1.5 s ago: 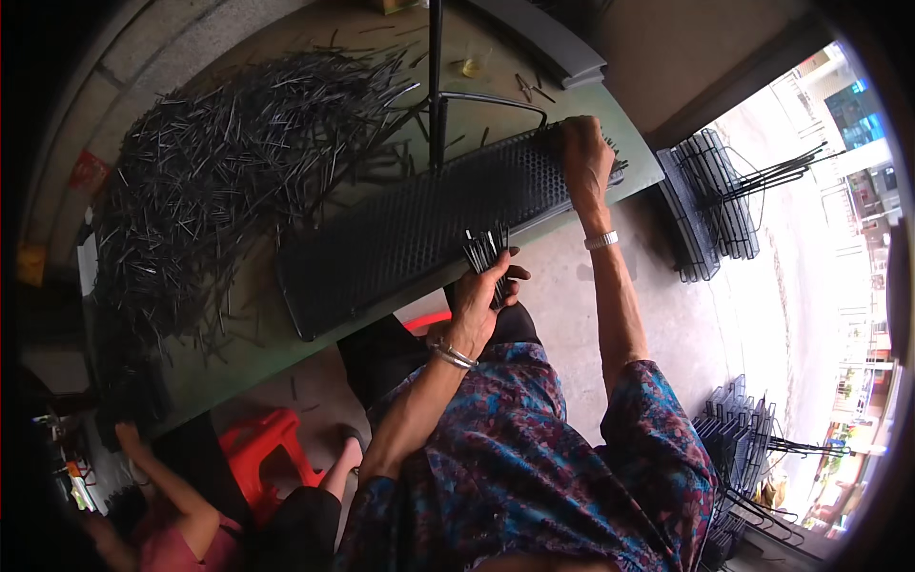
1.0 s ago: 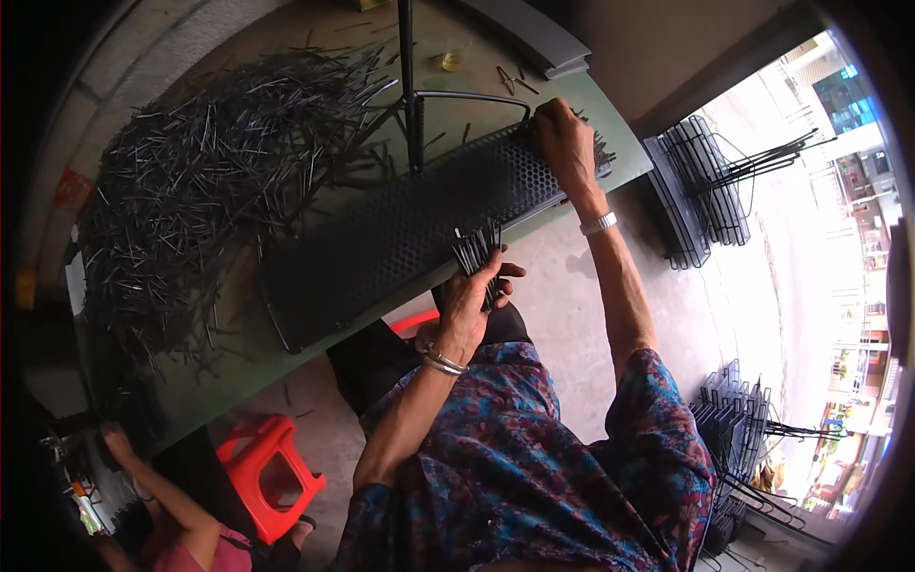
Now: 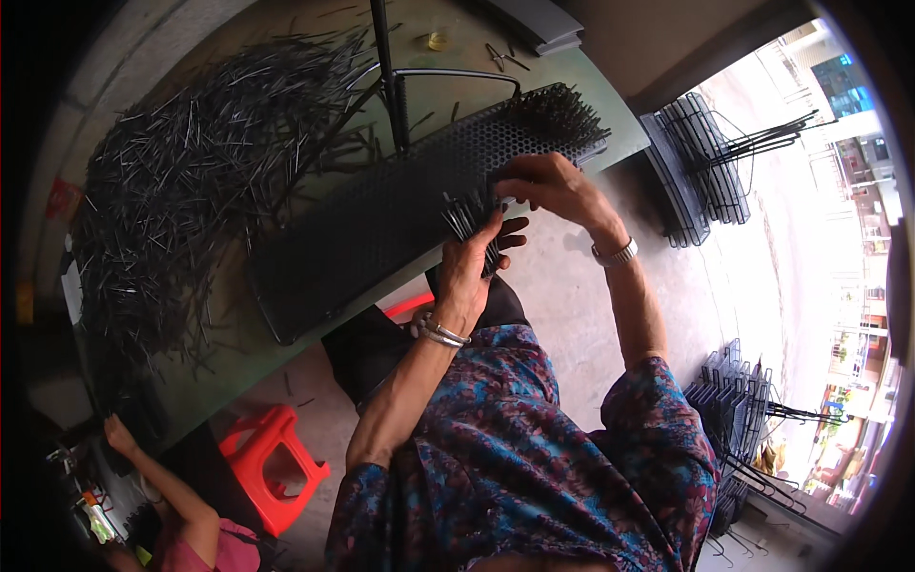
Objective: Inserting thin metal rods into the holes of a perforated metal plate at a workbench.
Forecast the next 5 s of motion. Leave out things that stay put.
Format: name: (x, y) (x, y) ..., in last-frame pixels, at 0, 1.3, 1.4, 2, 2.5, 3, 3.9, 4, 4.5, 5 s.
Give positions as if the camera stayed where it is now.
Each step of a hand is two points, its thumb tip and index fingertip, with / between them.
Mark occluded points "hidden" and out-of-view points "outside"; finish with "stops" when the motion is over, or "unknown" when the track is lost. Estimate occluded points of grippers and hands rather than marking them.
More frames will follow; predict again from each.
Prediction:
bundle of thin dark metal rods: (472, 222) (492, 212) (493, 211) (490, 218) (490, 218) (490, 218) (492, 211) stops
left hand: (501, 213)/(505, 210) (525, 212)/(524, 210) (527, 210)/(527, 210) (517, 208)/(523, 211) (513, 210)/(522, 213) (513, 211)/(522, 217) (513, 206)/(525, 213) stops
right hand: (502, 187)/(499, 184) (527, 182)/(524, 187) (530, 183)/(527, 187) (563, 98)/(563, 92) (554, 100)/(555, 97) (550, 97)/(546, 90) (536, 104)/(538, 98) (535, 100)/(537, 94) (534, 109)/(528, 97) (563, 93)/(566, 90)

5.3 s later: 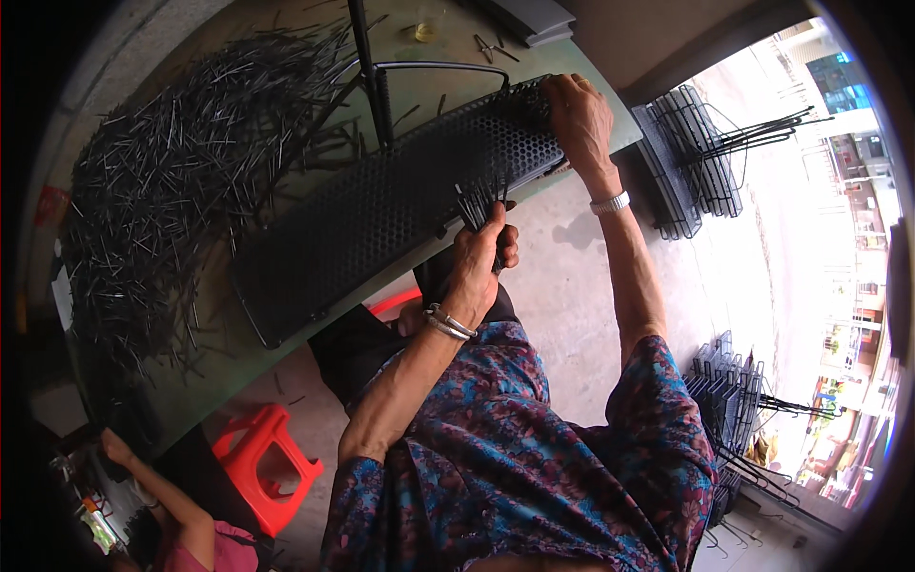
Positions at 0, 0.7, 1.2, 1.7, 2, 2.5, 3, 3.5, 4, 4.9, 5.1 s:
right hand: (550, 86)/(549, 82) (527, 100)/(529, 90) (523, 98)/(531, 90) (522, 95)/(532, 88) (532, 89)/(538, 84) (532, 93)/(538, 86) (528, 91)/(537, 88) (527, 90)/(542, 89) (523, 87)/(531, 84) (548, 147)/(550, 141) (525, 214)/(519, 202)

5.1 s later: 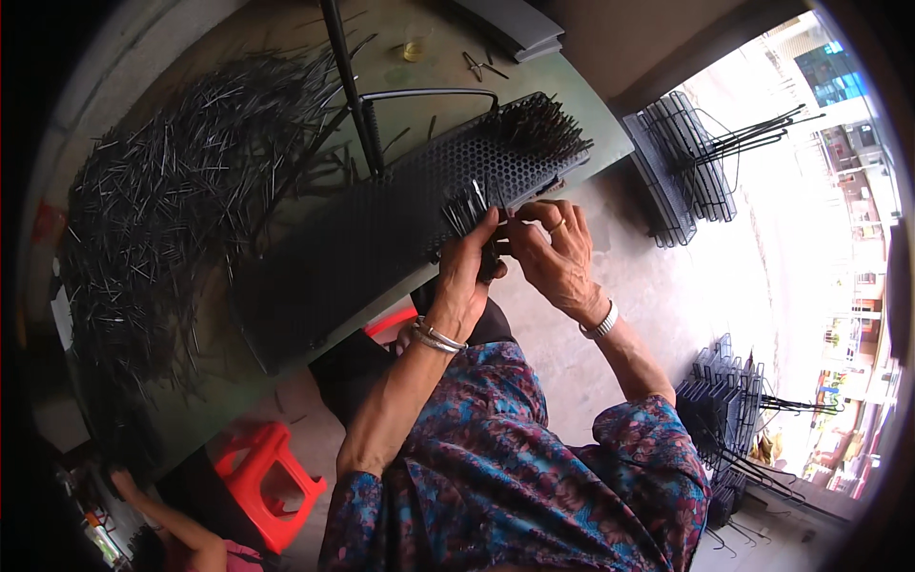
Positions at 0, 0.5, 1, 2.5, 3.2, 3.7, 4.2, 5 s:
bundle of thin dark metal rods: (467, 216) (477, 225) (484, 240) (475, 229) stops
left hand: (492, 208)/(503, 216) (500, 220)/(508, 230) (508, 239)/(518, 248) (497, 224)/(506, 231) (498, 220)/(507, 221) (498, 221)/(509, 223) (494, 219)/(509, 221) (490, 218)/(502, 219)
right hand: (518, 237)/(512, 226) (527, 113)/(526, 105) (517, 112)/(519, 106) (525, 112)/(529, 107) (540, 119)/(545, 113) (531, 112)/(536, 107) (525, 131)/(525, 122) (562, 127)/(564, 124)

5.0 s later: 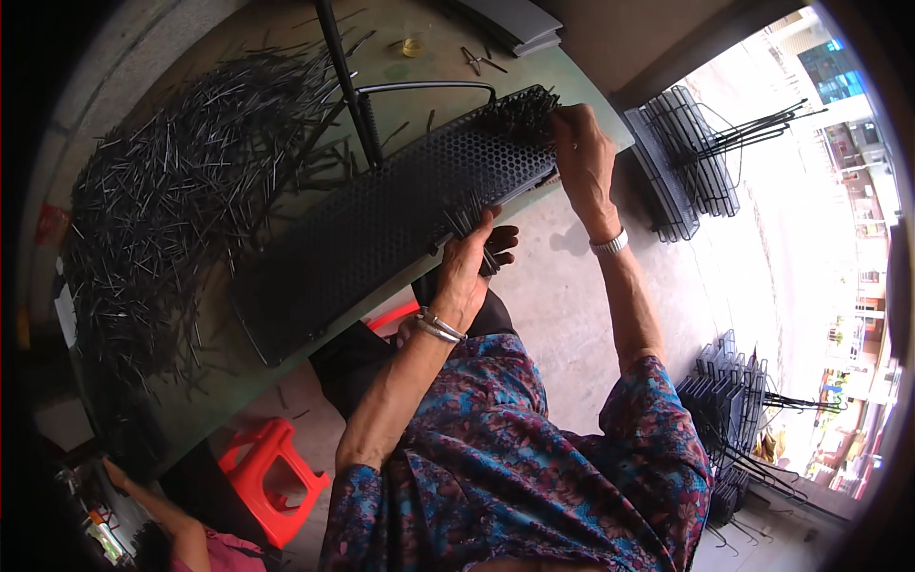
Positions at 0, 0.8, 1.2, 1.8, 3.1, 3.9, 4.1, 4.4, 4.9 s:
left hand: (488, 210)/(501, 212) (488, 211)/(506, 216) (494, 213)/(513, 218) (500, 215)/(516, 217) (500, 224)/(505, 233) (498, 230)/(508, 236) (498, 223)/(509, 231) (495, 218)/(505, 226) (492, 217)/(500, 221)
right hand: (558, 119)/(560, 116) (538, 118)/(536, 110) (536, 116)/(529, 108) (535, 123)/(530, 116) (531, 117)/(527, 109) (535, 109)/(535, 99) (542, 121)/(542, 111) (538, 124)/(540, 118) (549, 115)/(551, 111)

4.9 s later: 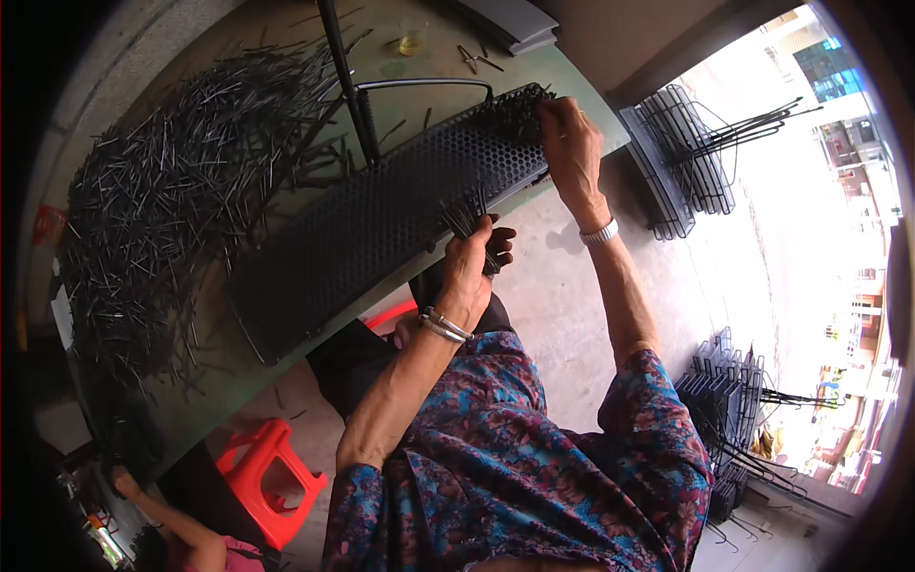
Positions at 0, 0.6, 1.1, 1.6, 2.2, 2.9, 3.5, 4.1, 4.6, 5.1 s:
right hand: (545, 111)/(547, 107) (532, 118)/(537, 110) (515, 185)/(514, 189) (569, 120)/(568, 118) (540, 123)/(542, 117) (538, 120)/(539, 112) (540, 116)/(547, 116) (537, 122)/(534, 113) (529, 126)/(526, 117) (546, 119)/(554, 119)

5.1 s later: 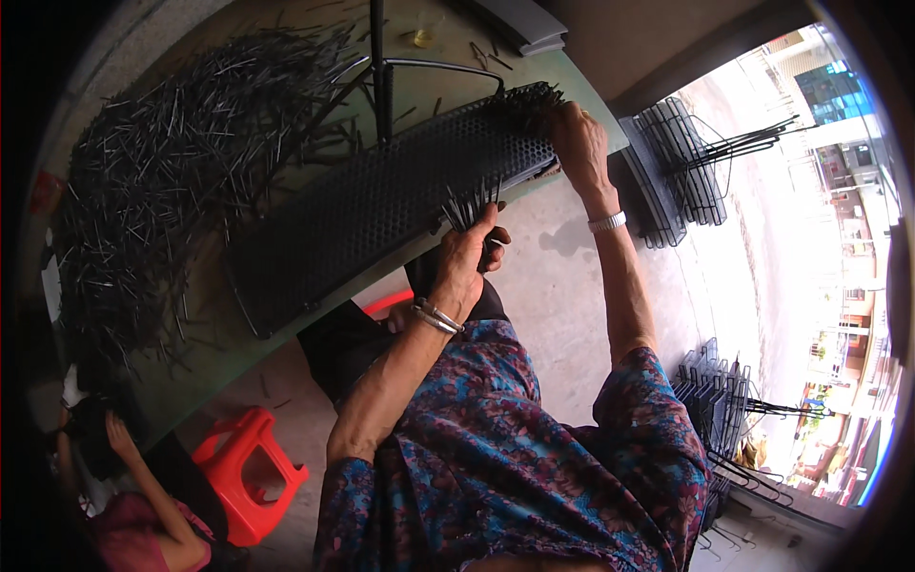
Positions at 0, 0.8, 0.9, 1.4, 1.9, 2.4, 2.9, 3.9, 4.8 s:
left hand: (494, 204)/(502, 211) (499, 204)/(503, 211) (501, 203)/(504, 210) (499, 206)/(501, 210) (510, 203)/(509, 209) (490, 200)/(498, 205) (509, 202)/(516, 211) stops
right hand: (553, 115)/(561, 117) (523, 163)/(524, 165) (519, 172)/(518, 173) (574, 126)/(582, 126) (546, 146)/(549, 142) (587, 131)/(590, 130) (542, 165)/(543, 161) (582, 127)/(584, 125) (553, 153)/(554, 151)

